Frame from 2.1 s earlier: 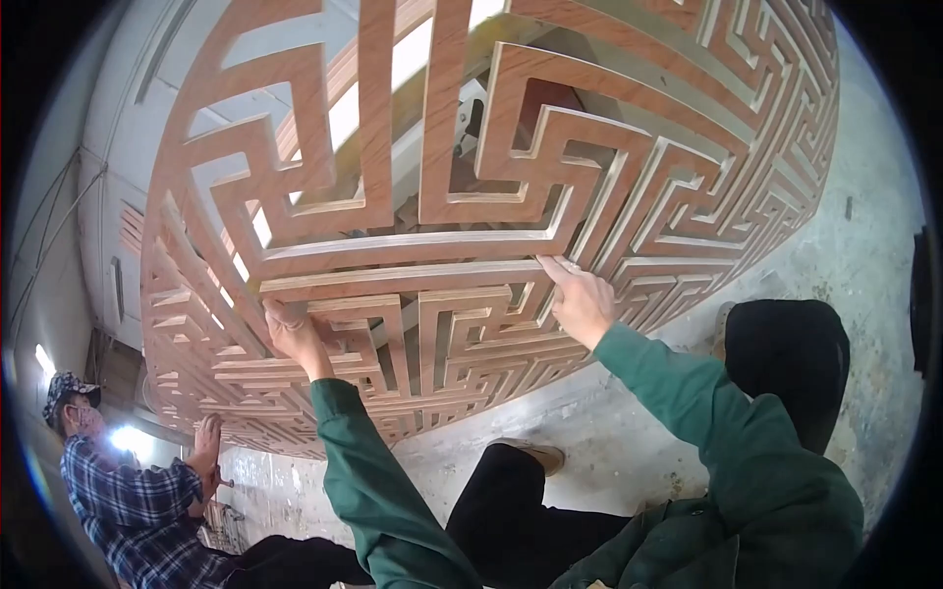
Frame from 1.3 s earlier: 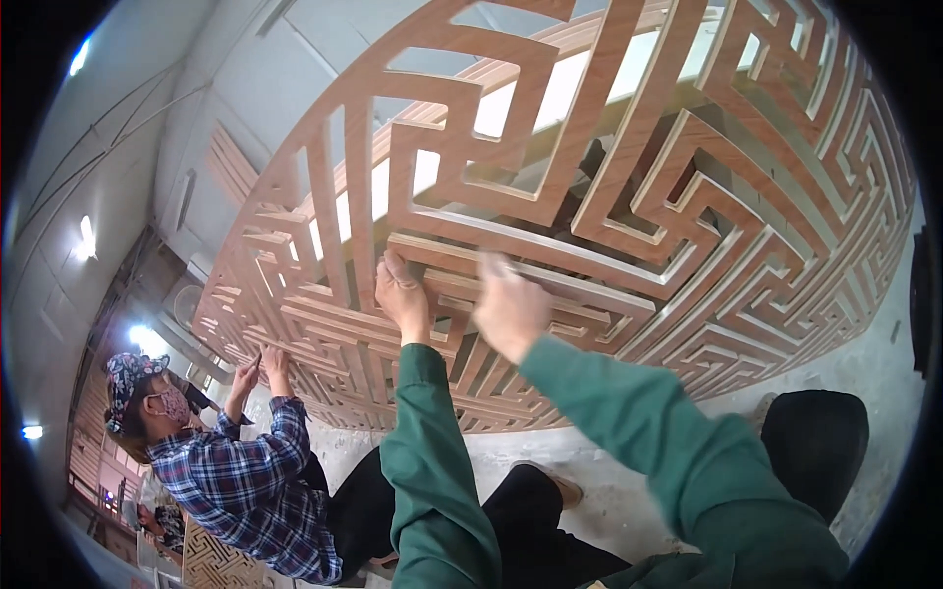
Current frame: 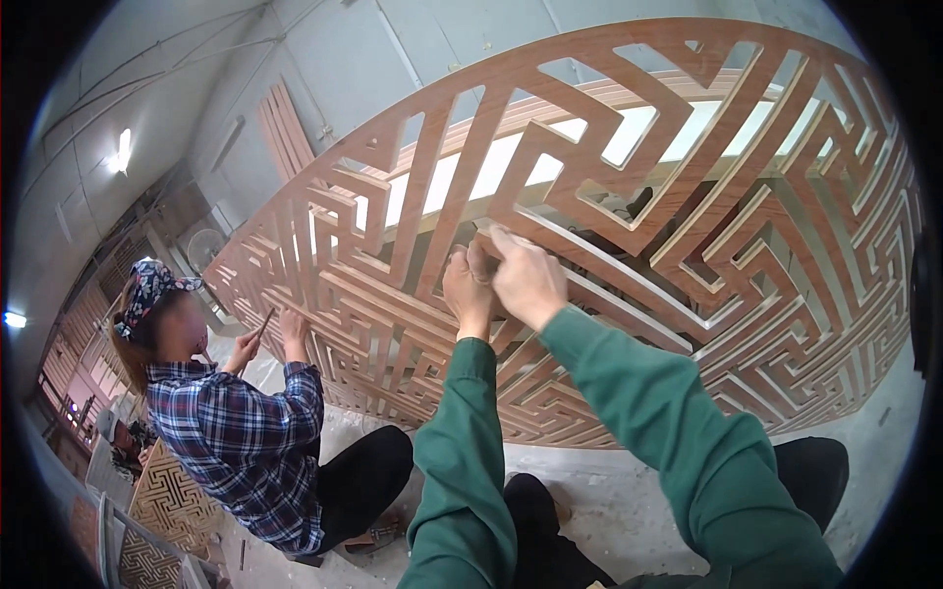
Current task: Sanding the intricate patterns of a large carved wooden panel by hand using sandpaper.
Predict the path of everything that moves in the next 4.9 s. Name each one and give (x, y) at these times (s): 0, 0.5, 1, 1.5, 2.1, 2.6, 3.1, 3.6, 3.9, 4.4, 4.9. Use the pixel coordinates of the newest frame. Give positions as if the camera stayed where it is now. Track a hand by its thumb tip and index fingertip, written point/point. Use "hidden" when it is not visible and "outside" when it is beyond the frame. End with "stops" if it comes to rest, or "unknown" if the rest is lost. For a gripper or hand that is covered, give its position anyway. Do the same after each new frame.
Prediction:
folded piece of sandpaper: (488, 244) (484, 249) (539, 258) (481, 245) (476, 244) (509, 253) (573, 291) hidden hidden hidden hidden
left hand: (476, 242)/(476, 263) (474, 246)/(473, 262) (467, 246)/(471, 261) (476, 241)/(476, 256) (474, 245)/(473, 257) (463, 246)/(470, 258) (457, 244)/(463, 256) (454, 243)/(462, 257) (453, 243)/(459, 250) (459, 241)/(462, 240) (460, 235)/(456, 241)
right hand: (508, 263)/(498, 231) (508, 272)/(499, 241) (528, 281)/(524, 245) (494, 256)/(489, 236) (488, 252)/(483, 230) (503, 278)/(507, 241) (561, 321)/(568, 280) (640, 362)/(645, 326) (633, 358)/(632, 315) (726, 376)/(713, 344) (701, 390)/(695, 359)

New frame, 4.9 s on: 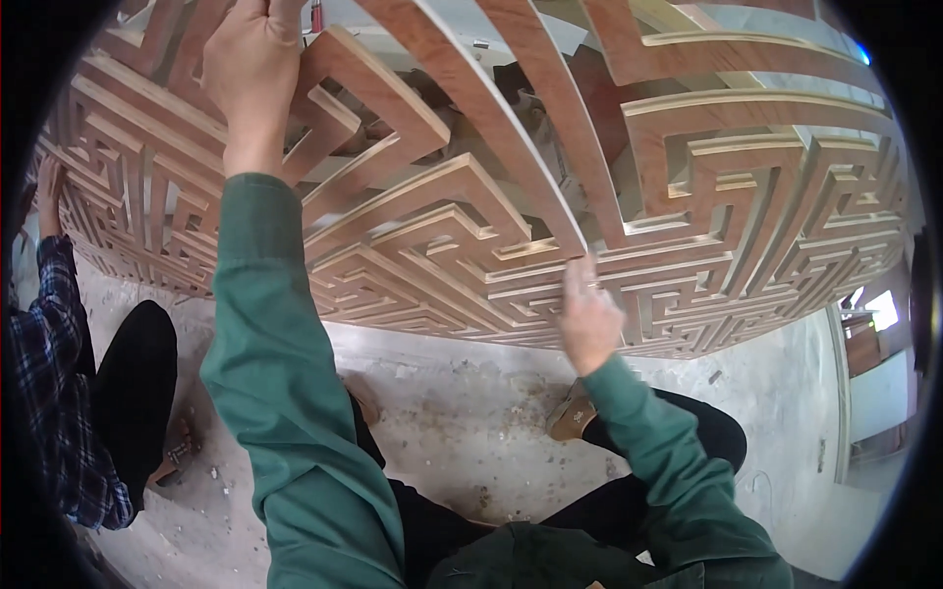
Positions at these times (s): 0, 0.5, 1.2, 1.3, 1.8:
right hand: (576, 300)/(577, 260) (513, 323)/(507, 281) (458, 312)/(468, 265) (469, 309)/(478, 263) (471, 320)/(479, 272)

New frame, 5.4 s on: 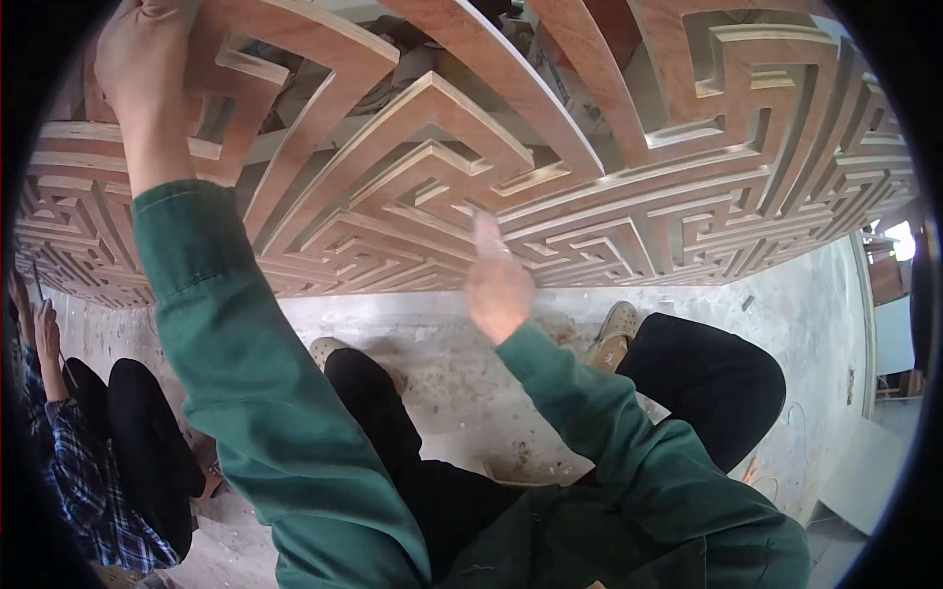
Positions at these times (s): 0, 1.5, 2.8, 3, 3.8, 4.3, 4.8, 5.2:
folded piece of sandpaper: hidden hidden hidden hidden hidden (534, 280) (634, 248) hidden
right hand: (472, 269)/(480, 210) (454, 280)/(459, 220) (472, 261)/(470, 214) (458, 246)/(456, 210) (497, 259)/(489, 214) (558, 286)/(520, 267) (644, 248)/(604, 211) (590, 237)/(554, 182)

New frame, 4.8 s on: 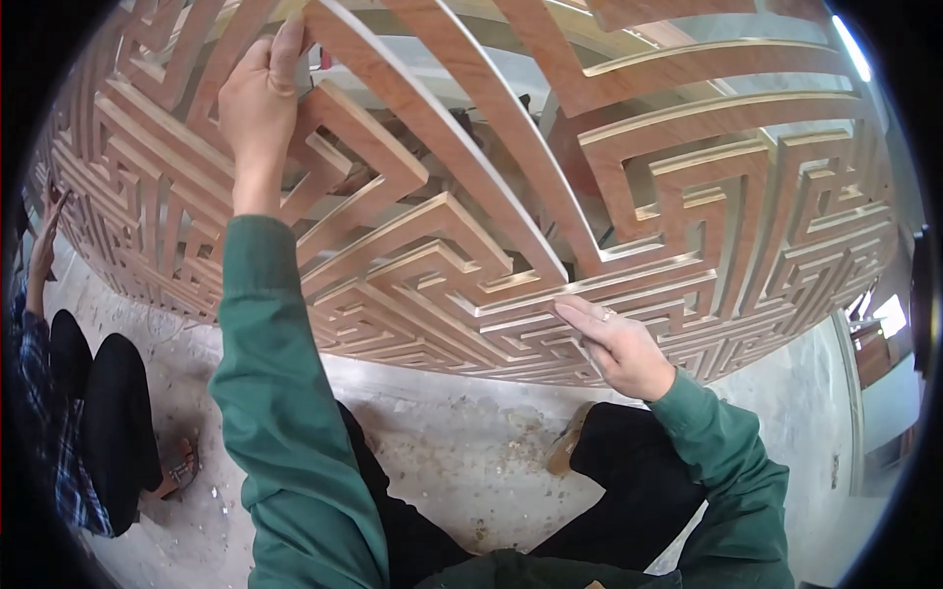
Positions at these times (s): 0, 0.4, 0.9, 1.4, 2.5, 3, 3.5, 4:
left hand: (296, 26)/(290, 53) (300, 20)/(290, 56) (307, 12)/(292, 65) (300, 18)/(287, 74) (308, 9)/(298, 60) (304, 17)/(298, 61) (309, 4)/(298, 51) (313, 6)/(299, 55)
right hand: (593, 342)/(560, 310) (551, 333)/(526, 285) (514, 327)/(507, 283) (526, 317)/(518, 281) (524, 324)/(518, 284) (537, 318)/(525, 282) (536, 323)/(525, 283) (521, 308)/(515, 284)

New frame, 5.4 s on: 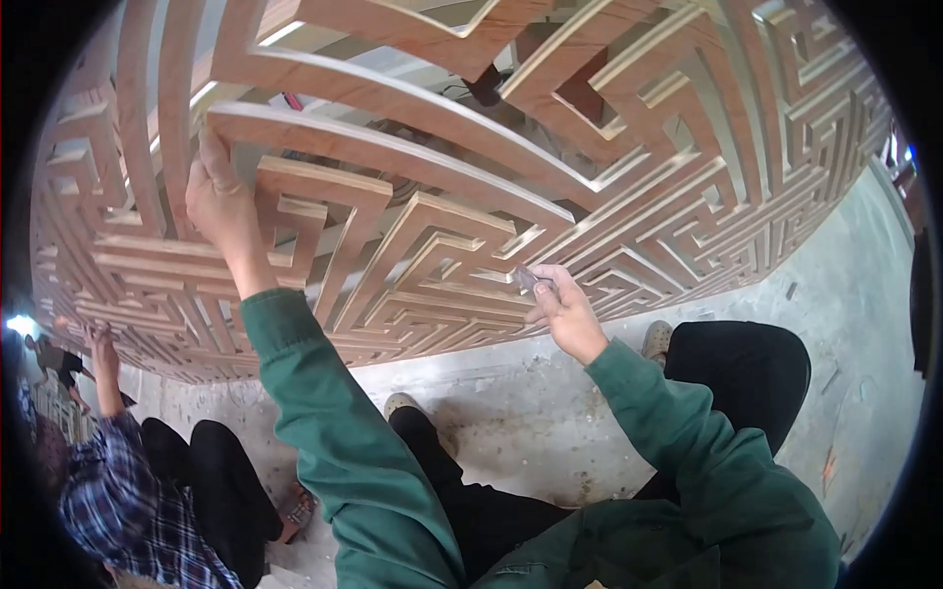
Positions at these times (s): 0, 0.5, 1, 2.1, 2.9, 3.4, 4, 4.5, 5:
folded piece of sandpaper: (530, 283) (516, 257) (506, 256) (513, 271) (516, 264) (549, 271) (524, 263) (520, 260) (521, 254)
left hand: (208, 133)/(228, 144) (205, 137)/(229, 152) (202, 135)/(226, 139) (215, 126)/(227, 141) (213, 119)/(231, 144) (205, 124)/(223, 141) (204, 129)/(214, 135) (203, 130)/(209, 134) (204, 120)/(223, 136)
right hand: (536, 287)/(531, 274) (521, 264)/(522, 245) (503, 265)/(500, 253) (514, 264)/(504, 268) (523, 284)/(509, 252) (548, 285)/(544, 252) (522, 288)/(510, 247) (511, 283)/(505, 259) (517, 274)/(510, 251)

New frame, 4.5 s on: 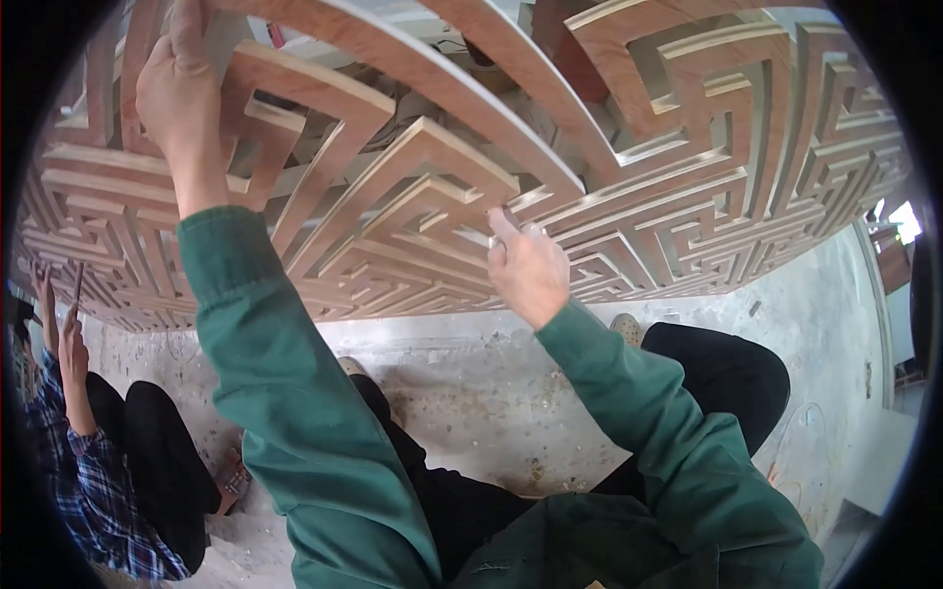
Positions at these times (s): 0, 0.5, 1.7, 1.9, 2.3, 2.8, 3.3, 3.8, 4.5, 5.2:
folded piece of sandpaper: (510, 222) (511, 216) (532, 206) (527, 220) (523, 224) (514, 209) (497, 232) (501, 249) (525, 221) (517, 195)
left hand: (183, 5)/(187, 23) outside/(202, 22) outside/(212, 31) outside/(211, 37) outside/(204, 37) outside/(212, 21) (181, 7)/(207, 30) (159, 23)/(177, 42) (170, 23)/(186, 36) (189, 13)/(208, 42)
right hand: (495, 246)/(492, 219) (503, 237)/(498, 211) (527, 238)/(521, 211) (526, 243)/(519, 220) (516, 246)/(518, 229) (506, 237)/(510, 223) (479, 268)/(480, 228) (498, 263)/(502, 225) (531, 239)/(521, 210) (496, 206)/(496, 182)

